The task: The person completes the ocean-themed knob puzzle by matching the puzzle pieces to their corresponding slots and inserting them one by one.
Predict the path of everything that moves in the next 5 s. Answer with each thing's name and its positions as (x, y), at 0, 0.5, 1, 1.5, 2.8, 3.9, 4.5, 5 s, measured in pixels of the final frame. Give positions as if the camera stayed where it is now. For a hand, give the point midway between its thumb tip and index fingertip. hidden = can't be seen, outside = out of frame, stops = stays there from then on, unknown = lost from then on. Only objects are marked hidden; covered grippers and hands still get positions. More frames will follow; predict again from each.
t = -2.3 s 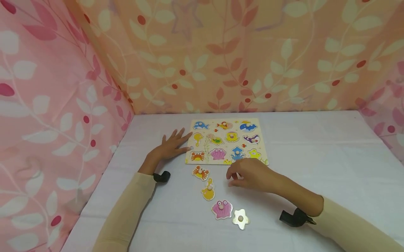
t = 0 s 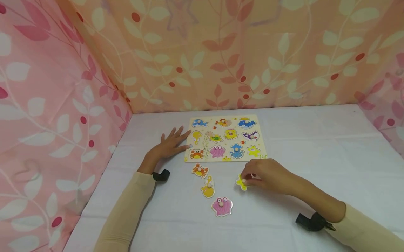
yellow starfish puzzle piece: (243, 182) (246, 174) (250, 176) (251, 176) (255, 151) stops
right hand: (243, 185) (246, 178) (250, 179) (252, 179) (256, 154) (254, 152) stops

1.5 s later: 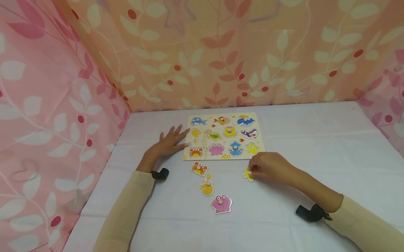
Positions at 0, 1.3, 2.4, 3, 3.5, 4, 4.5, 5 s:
yellow starfish puzzle piece: (249, 174) (254, 149) stops
right hand: (251, 177) (255, 151) (253, 150) stops

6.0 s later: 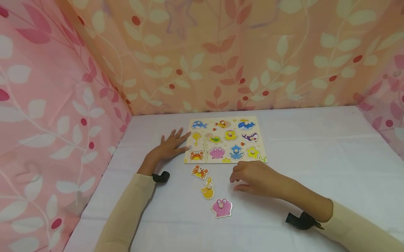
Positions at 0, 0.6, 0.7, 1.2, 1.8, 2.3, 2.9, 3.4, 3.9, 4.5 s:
pink clam puzzle piece: (222, 208) (222, 208) (222, 208) (221, 209) (221, 208) (221, 208) (222, 204) (225, 186) (224, 173) (224, 160)
right hand: (233, 189) (223, 208) (221, 210) (218, 218) (219, 214) (218, 210) (219, 205) (223, 188) (223, 174) (223, 161)

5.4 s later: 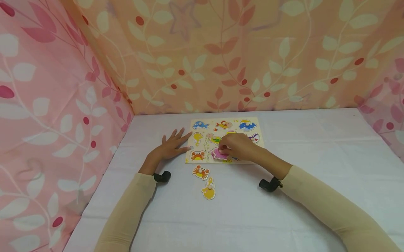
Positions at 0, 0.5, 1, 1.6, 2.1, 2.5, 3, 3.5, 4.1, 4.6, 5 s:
right hand: (219, 154) (217, 154) (215, 154) (214, 154) (214, 154) (215, 154) (215, 156) (210, 177) (207, 192) (208, 191) (209, 188)

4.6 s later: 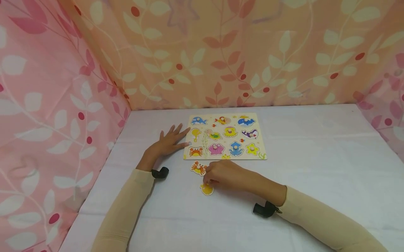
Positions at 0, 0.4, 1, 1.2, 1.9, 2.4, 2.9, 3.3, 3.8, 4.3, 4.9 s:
yellow seahorse puzzle piece: (207, 186) (208, 185) (210, 182) (211, 182) (211, 182) (213, 183) (211, 182) (211, 173) (209, 154) (204, 141) (197, 136)
right hand: (206, 188) (207, 185) (211, 184) (211, 184) (211, 186) (211, 187) (209, 184) (210, 176) (207, 156) (202, 142) (195, 136)

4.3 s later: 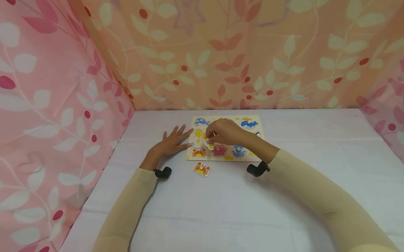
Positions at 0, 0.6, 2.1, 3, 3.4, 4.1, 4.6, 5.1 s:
yellow seahorse puzzle piece: (207, 142) (201, 137) stops
right hand: (206, 143) (199, 137) (195, 136) (196, 135) (198, 137) (200, 157) (199, 169) (199, 172)

